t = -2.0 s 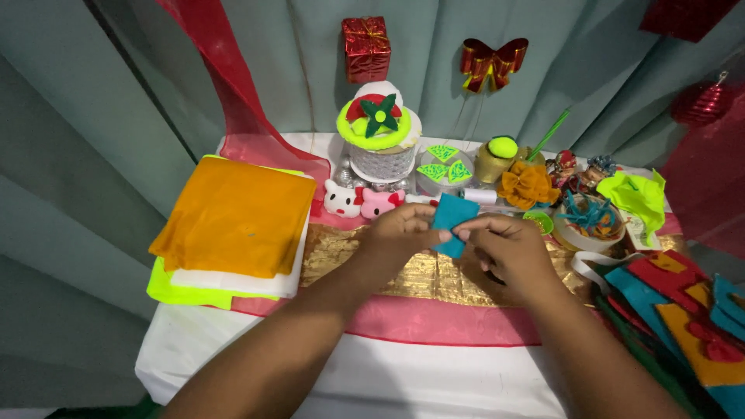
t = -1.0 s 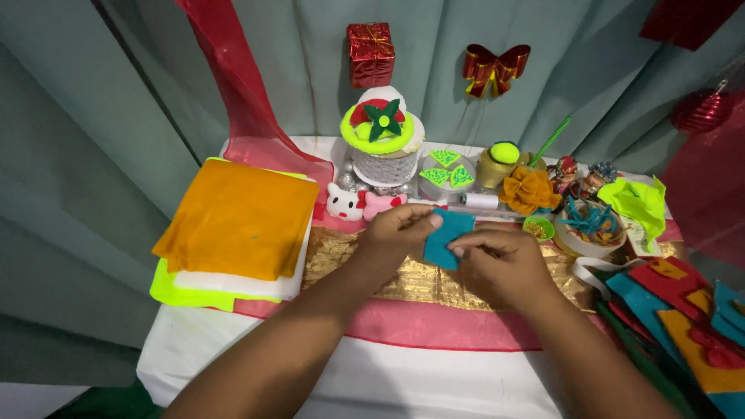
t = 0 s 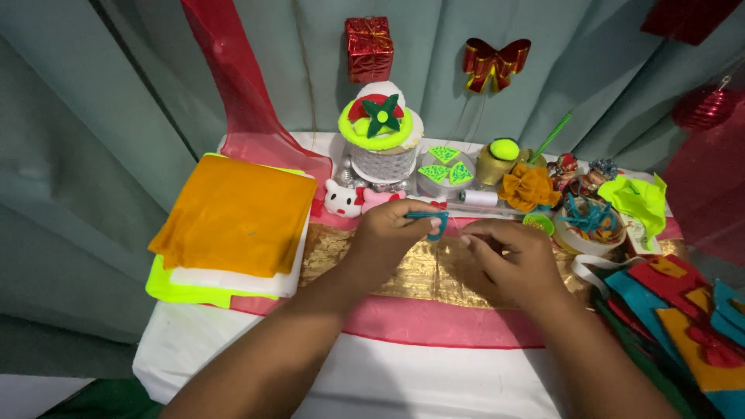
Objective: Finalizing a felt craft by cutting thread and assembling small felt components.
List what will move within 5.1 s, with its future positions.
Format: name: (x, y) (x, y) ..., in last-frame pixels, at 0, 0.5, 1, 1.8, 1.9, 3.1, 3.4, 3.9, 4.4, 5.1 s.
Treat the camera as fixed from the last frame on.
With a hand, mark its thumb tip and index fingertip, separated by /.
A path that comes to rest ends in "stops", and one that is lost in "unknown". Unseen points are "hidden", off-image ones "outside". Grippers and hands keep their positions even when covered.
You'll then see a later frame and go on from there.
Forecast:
small teal felt piece: (433, 220) (435, 224) (435, 225) (438, 227) (437, 225) (437, 228) (435, 225) (438, 227) (447, 248) (447, 239)
needle with white thread: (459, 232) (449, 235) (449, 235) (450, 234) (449, 233) (447, 237) (444, 237) (453, 225) (492, 203) hidden
left hand: (434, 221)/(438, 207) (437, 225)/(444, 215) (437, 226)/(443, 218) (435, 230)/(443, 225) (439, 228)/(443, 224) (439, 231)/(444, 226) (439, 229)/(442, 222) (440, 231)/(447, 225) (448, 254)/(453, 249) (445, 244)/(452, 240)
right hand: (467, 238)/(459, 229) (457, 240)/(448, 233) (460, 241)/(448, 235) (459, 247)/(450, 240) (459, 248)/(451, 240) (451, 249)/(447, 240) (450, 250)/(452, 225) (445, 253)/(472, 215) (512, 206)/(507, 204) (466, 249)/(454, 239)

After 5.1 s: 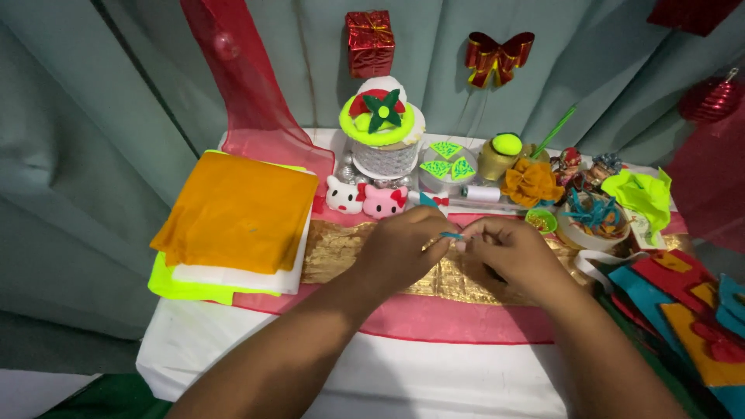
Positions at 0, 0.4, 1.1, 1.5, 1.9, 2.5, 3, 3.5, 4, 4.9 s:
small teal felt piece: (449, 235) (444, 227) (442, 220) (437, 214) (436, 214) (429, 206) (404, 185) (400, 185) (412, 195) (432, 210)
needle with white thread: hidden hidden (458, 232) (442, 241) (437, 246) (433, 251) (424, 263) (419, 277) (411, 297) (409, 305)
left hand: (448, 240)/(454, 236) (441, 231)/(446, 227) (443, 222)/(448, 216) (437, 216)/(444, 212) (437, 215)/(444, 210) (429, 205)/(436, 200) (425, 201)/(436, 198) (425, 203)/(434, 198) (426, 209)/(437, 200) (430, 211)/(439, 204)
right hand: (469, 245)/(457, 235) (466, 245)/(456, 237) (464, 234)/(462, 212) (443, 251)/(435, 239) (445, 260)/(440, 240) (441, 268)/(442, 226) (436, 272)/(433, 229) (429, 288)/(426, 256) (411, 310)/(410, 278) (412, 317)/(410, 285)

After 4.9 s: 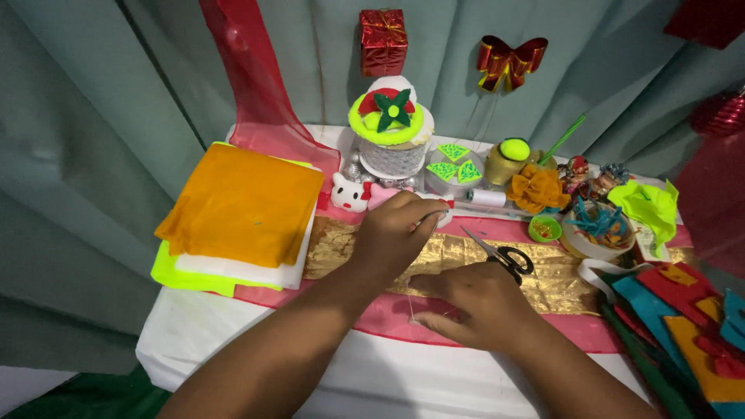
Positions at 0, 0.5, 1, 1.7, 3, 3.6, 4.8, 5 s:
small teal felt piece: (438, 212) (430, 210) (430, 211) (426, 212) (420, 201) (411, 196) (441, 221) (442, 223)
needle with white thread: (411, 306) hidden hidden hidden (568, 208) (541, 240) (456, 236) (455, 233)
left hand: (436, 213)/(445, 206) (432, 210)/(438, 201) (431, 212)/(438, 206) (432, 213)/(439, 204) (421, 206)/(430, 196) (418, 199)/(420, 192) (438, 219)/(447, 212) (439, 224)/(450, 217)
right hand: (413, 318)/(413, 286) (465, 264)/(447, 238) (507, 252)/(486, 231) (471, 275)/(469, 269) (592, 201)/(600, 195) (691, 214)/(680, 211) (464, 245)/(456, 234) (466, 247)/(459, 233)

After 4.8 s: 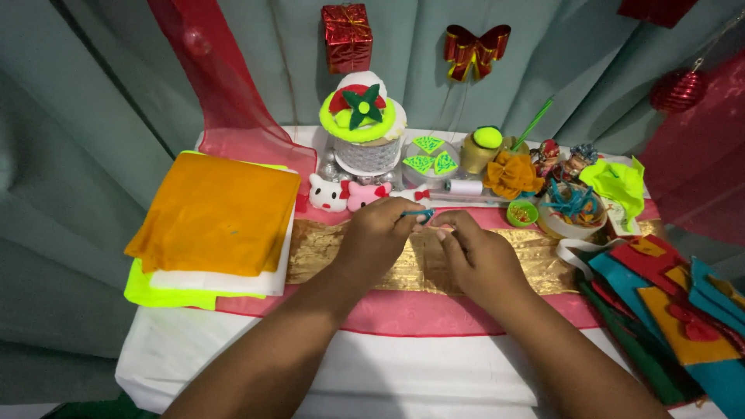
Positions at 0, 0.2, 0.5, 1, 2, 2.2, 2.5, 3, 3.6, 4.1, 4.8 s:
small teal felt piece: (419, 214) (420, 216) (417, 215) (420, 218) (419, 216) (422, 216) (424, 218) (419, 213) (422, 215) (433, 231) (422, 224)
needle with white thread: (435, 228) (434, 224) (434, 229) (437, 227) (436, 222) (436, 222) (435, 223) (434, 224) (432, 225) (450, 218) (480, 232)
left hand: (416, 212)/(425, 205) (418, 217)/(427, 210) (420, 216)/(427, 207) (419, 217)/(427, 212) (418, 223)/(427, 215) (423, 219)/(427, 212) (423, 220)/(429, 215) (421, 217)/(424, 208) (424, 220)/(431, 210) (440, 236)/(447, 227) (431, 234)/(436, 225)
right hand: (444, 236)/(435, 226) (445, 238)/(438, 225) (445, 237)/(437, 225) (445, 238)/(438, 224) (445, 237)/(435, 223) (443, 236)/(431, 230) (443, 235)/(435, 231) (435, 246)/(428, 223) (434, 235)/(435, 224) (461, 214)/(456, 212) (532, 218)/(525, 211)

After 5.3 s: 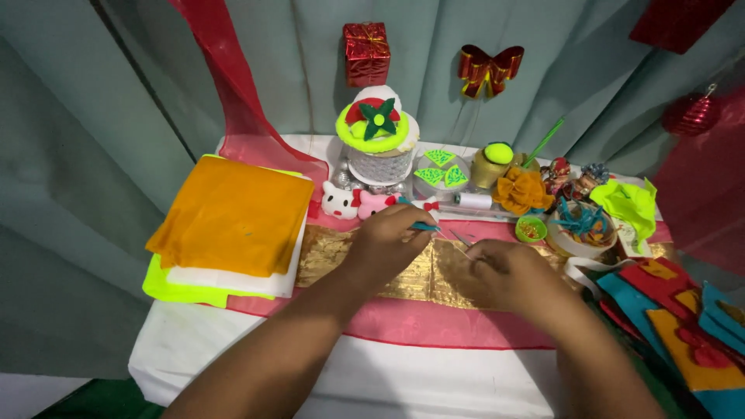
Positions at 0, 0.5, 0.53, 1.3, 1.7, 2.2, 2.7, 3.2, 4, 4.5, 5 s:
needle with white thread: (466, 257) (437, 267) (437, 267) (422, 273) (418, 283) (414, 290) (415, 289) (416, 289) (415, 290) (414, 292) (413, 297)
right hand: (479, 267)/(464, 262) (440, 269)/(426, 259) (441, 268)/(426, 258) (431, 282)/(418, 271) (428, 290)/(413, 281) (423, 293)/(406, 288) (424, 293)/(413, 290) (424, 293)/(411, 288) (423, 294)/(410, 288) (424, 296)/(423, 300) (421, 303)/(404, 299)

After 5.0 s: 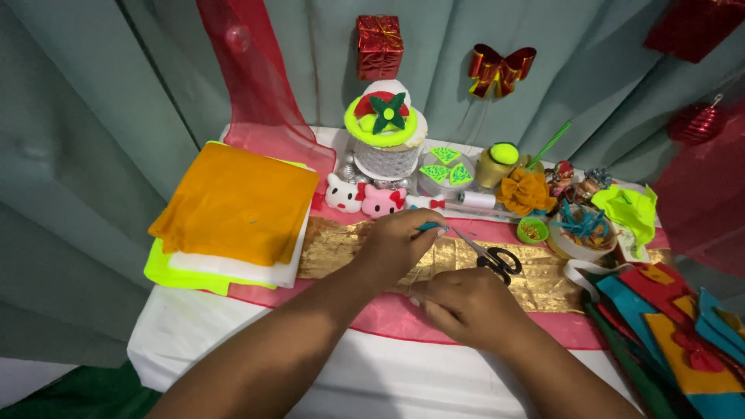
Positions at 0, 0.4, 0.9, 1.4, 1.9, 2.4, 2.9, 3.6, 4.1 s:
small teal felt piece: (430, 226) (432, 231) (442, 245) (439, 245) (423, 223) (425, 227) (429, 238) (429, 229) (433, 231)
needle with white thread: (416, 293) (454, 234) (460, 235) (457, 234) stops
left hand: (432, 232)/(444, 226) (440, 231)/(449, 222) (440, 231)/(442, 228) (443, 229)/(443, 220) (428, 220)/(431, 212) (433, 225)/(438, 216) (434, 226)/(439, 213) (441, 229)/(447, 225) (441, 232)/(446, 227)
right hand: (424, 299)/(407, 295) (461, 239)/(463, 222) (469, 231)/(464, 225) (466, 228)/(459, 223) (468, 234)/(454, 232) (455, 233)/(444, 222) (457, 235)/(445, 227) (460, 237)/(449, 237) (456, 239)/(447, 242)

